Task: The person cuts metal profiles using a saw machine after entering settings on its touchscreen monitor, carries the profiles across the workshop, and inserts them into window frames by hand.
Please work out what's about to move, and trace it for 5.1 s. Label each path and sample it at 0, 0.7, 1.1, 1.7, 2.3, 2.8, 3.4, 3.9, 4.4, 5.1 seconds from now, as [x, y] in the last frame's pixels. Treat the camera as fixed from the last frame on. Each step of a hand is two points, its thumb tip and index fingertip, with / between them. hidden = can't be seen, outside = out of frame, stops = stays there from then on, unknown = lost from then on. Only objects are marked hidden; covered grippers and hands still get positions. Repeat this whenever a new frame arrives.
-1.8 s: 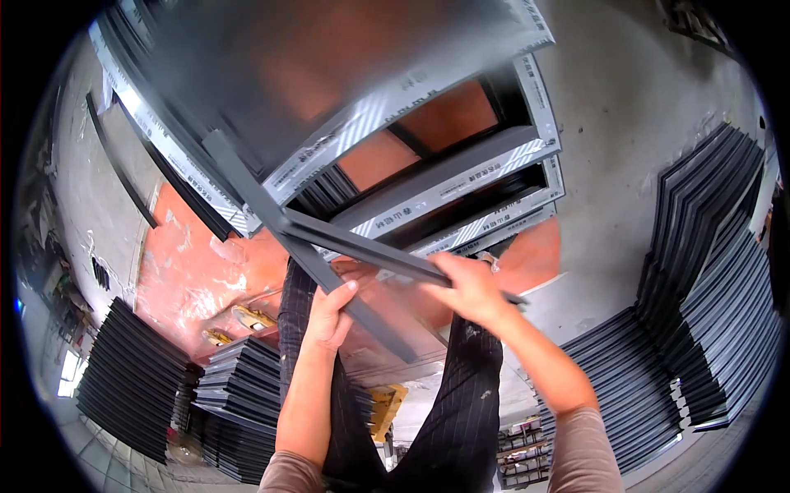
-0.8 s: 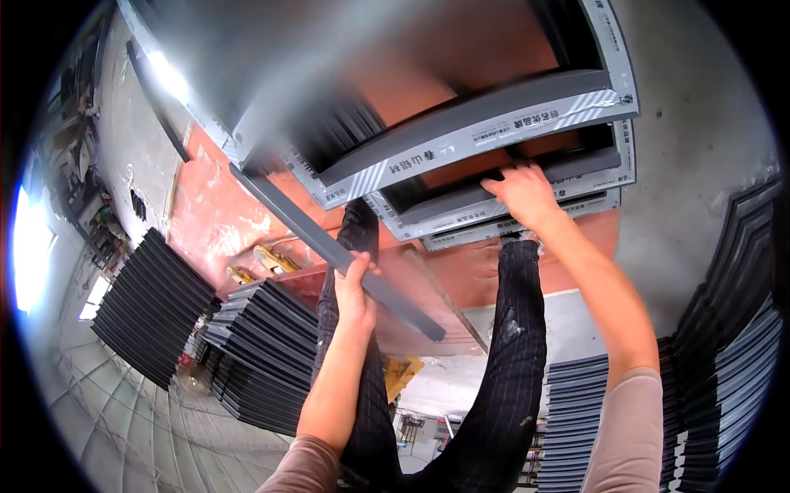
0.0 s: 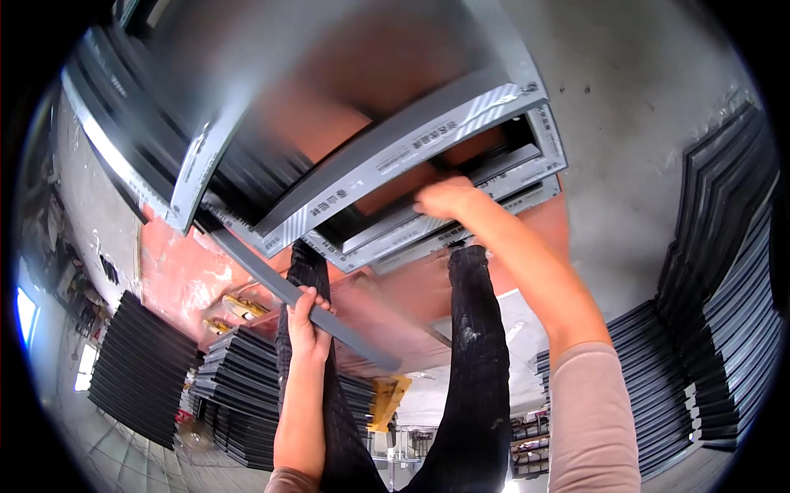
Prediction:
short dark gray metal strip: [288, 293] [296, 289] [312, 294] [555, 307] [469, 227] [466, 221] [466, 223] [462, 220] [466, 225] hidden
short dark gray metal strip: [285, 293] [295, 292] [308, 296] [277, 296] [292, 299] [296, 299] [295, 301] [292, 301] [300, 302] [319, 269]
left hand: [311, 291]/[306, 292] [324, 295]/[324, 294] [310, 311]/[339, 277] [281, 294]/[289, 288] [307, 299]/[305, 301] [310, 298]/[309, 300] [304, 298]/[305, 299] [303, 300]/[307, 301] [309, 299]/[313, 301] [349, 309]/[339, 301]
right hand: [423, 212]/[424, 204] [424, 235]/[426, 214] [346, 332]/[343, 307] [597, 323]/[591, 302] [488, 221]/[485, 218] [484, 213]/[480, 206] [467, 206]/[465, 184] [463, 198]/[462, 181] [477, 201]/[476, 189] [328, 279]/[324, 244]

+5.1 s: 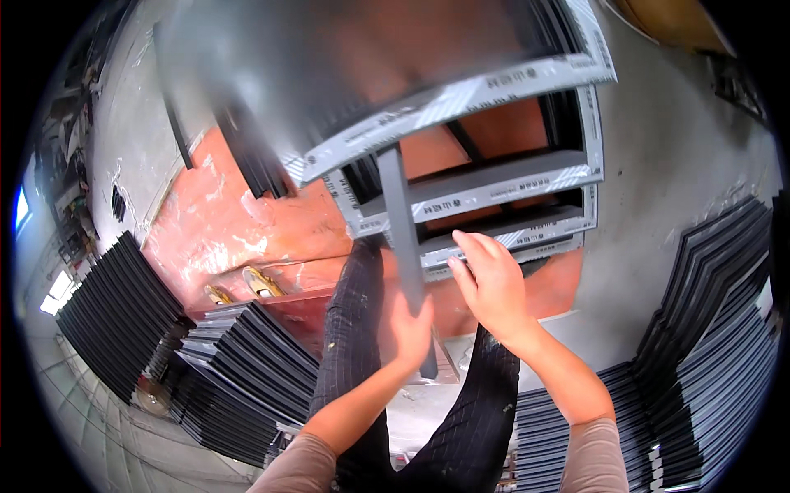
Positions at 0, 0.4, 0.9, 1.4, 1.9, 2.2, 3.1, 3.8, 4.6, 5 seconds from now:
short dark gray metal strip: [409, 259] [478, 209] [428, 91] [424, 96] [432, 94] [443, 92] [425, 131] [423, 132] [432, 137] [430, 144]
left hand: [427, 297]/[419, 290] [449, 322]/[428, 287] [373, 124]/[360, 106] [388, 125]/[374, 118] [402, 112]/[388, 109] [436, 144]/[393, 87] [407, 194]/[373, 127] [403, 197]/[377, 136] [396, 198]/[377, 140] [401, 196]/[379, 146]
right hand: [455, 262]/[461, 235] [428, 308]/[411, 270] [450, 97]/[442, 79] [455, 96]/[452, 81] [470, 90]/[464, 75] [480, 85]/[474, 72] [453, 135]/[469, 117] [442, 127]/[476, 109] [446, 134]/[464, 130] [469, 138]/[469, 132]

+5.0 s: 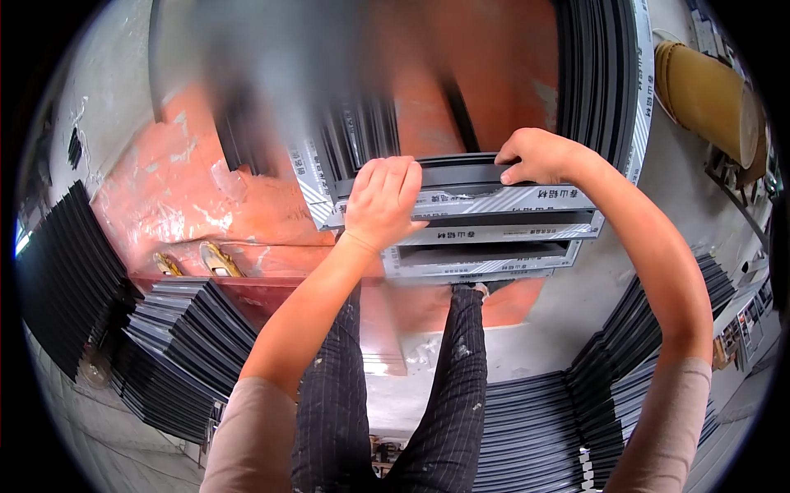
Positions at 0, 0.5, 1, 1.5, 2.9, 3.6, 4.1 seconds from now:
short dark gray metal strip: [469, 175] [471, 177] [492, 189] [485, 227] [492, 236] stops
left hand: [418, 215]/[419, 164] [409, 215]/[411, 170] [405, 224]/[410, 185] [416, 256]/[422, 225] [304, 407]/[271, 379] [195, 360]/[190, 334] [91, 144]/[102, 135]
right hand: [508, 181]/[504, 170] [490, 218]/[493, 160] [483, 214]/[492, 182] [495, 233]/[496, 218] [503, 377]/[511, 375] [309, 346]/[316, 332] [187, 125]/[201, 117]

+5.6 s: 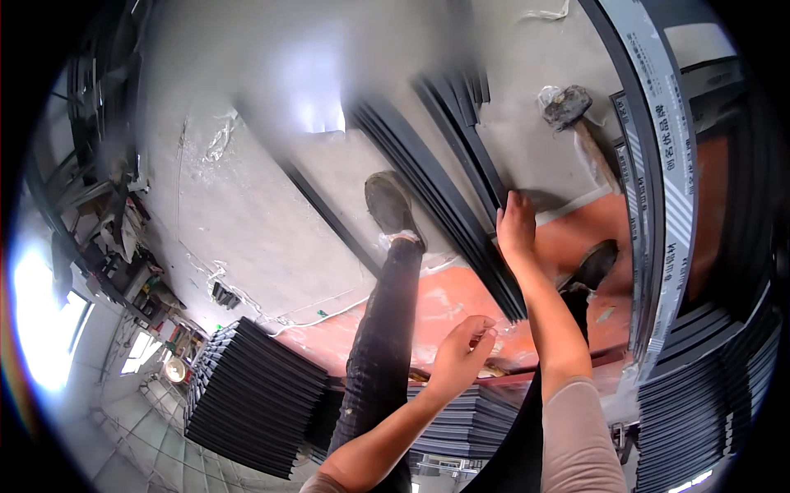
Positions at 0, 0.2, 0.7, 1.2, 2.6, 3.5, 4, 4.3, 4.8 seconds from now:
long dark gray metal strip: [489, 187] [476, 197] [662, 373] [649, 307] [639, 292] [632, 280] [635, 274] [640, 290] [663, 283]
left hand: [490, 333]/[489, 323] [489, 331]/[485, 317] [615, 375]/[639, 349] [654, 339]/[665, 305] [646, 240]/[636, 198] [588, 190]/[642, 167] [601, 183]/[653, 167] [615, 209]/[652, 185] [547, 297]/[585, 267]
right hand: [499, 206]/[507, 197] [483, 220]/[492, 206] [713, 404]/[713, 392] [647, 390]/[654, 372] [642, 331]/[642, 323] [629, 332]/[653, 321] [641, 328]/[651, 318] [639, 335]/[653, 323] [598, 363]/[614, 348]

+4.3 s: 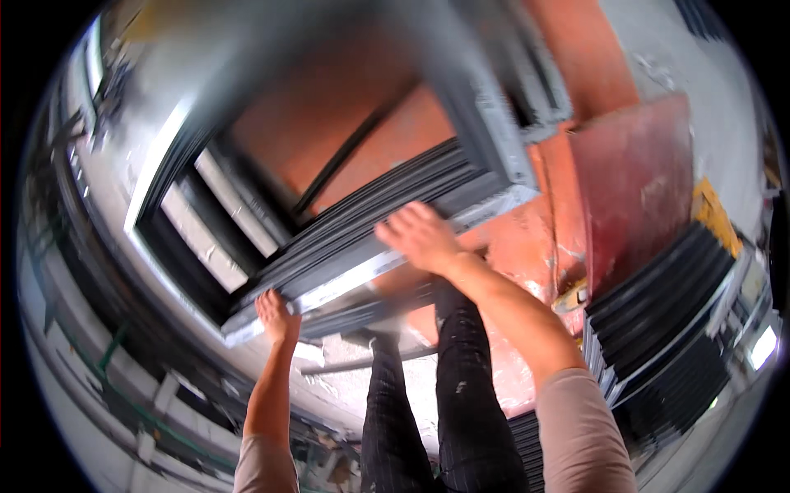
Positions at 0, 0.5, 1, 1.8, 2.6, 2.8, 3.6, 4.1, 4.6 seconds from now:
long dark gray metal strip: [346, 259] [313, 279] stops
long dark gray metal strip: hidden [344, 320] [371, 297] [190, 404] [129, 179] [138, 113] [197, 171] [197, 168] [259, 120]
left hand: [292, 304]/[273, 290] [336, 341]/[312, 330] [389, 356]/[384, 352] [182, 398]/[187, 389] [94, 176]/[129, 152] [87, 142]/[101, 144] [173, 182]/[156, 170] [147, 183]/[157, 170] [179, 187]/[192, 178]
right hand: [400, 240]/[383, 225] [392, 314]/[371, 306] [396, 287]/[393, 284] [208, 408]/[181, 398] [252, 164]/[170, 121] [180, 183]/[152, 134] [223, 100]/[248, 102] [230, 78]/[249, 82] [304, 21]/[317, 29]

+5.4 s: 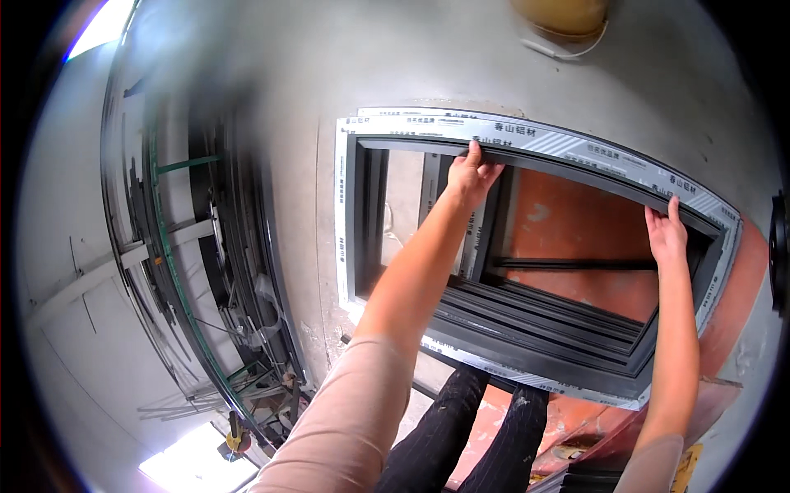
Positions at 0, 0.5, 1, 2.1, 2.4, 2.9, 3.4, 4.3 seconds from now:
short dark gray metal strip: [685, 305] [685, 305] [685, 305] [671, 321] [685, 318] [687, 306] stops
long dark gray metal strip: [475, 344] [475, 344] [475, 344] [471, 337] [498, 350] [505, 351] stops
long dark gray metal strip: [549, 166] [549, 162] [564, 154] [562, 140] [554, 161] [593, 174] [593, 174] [574, 167]
aluminum window frame with printed film: [518, 253] [518, 253] [518, 253] [519, 246] [538, 258] [530, 251] stops
left hand: [473, 142]/[482, 145] [478, 137]/[484, 146] [496, 159]/[495, 168] [475, 367]/[468, 363] [431, 344]/[424, 344] [433, 326]/[422, 322] [495, 347]/[492, 342] [534, 150]/[538, 152]
right hand: [674, 196]/[664, 192] [680, 201]/[668, 197] [694, 200]/[682, 199] [526, 160]/[510, 113] [472, 253]/[480, 231] [507, 381]/[506, 383] [663, 230]/[655, 230] [689, 193]/[696, 186]

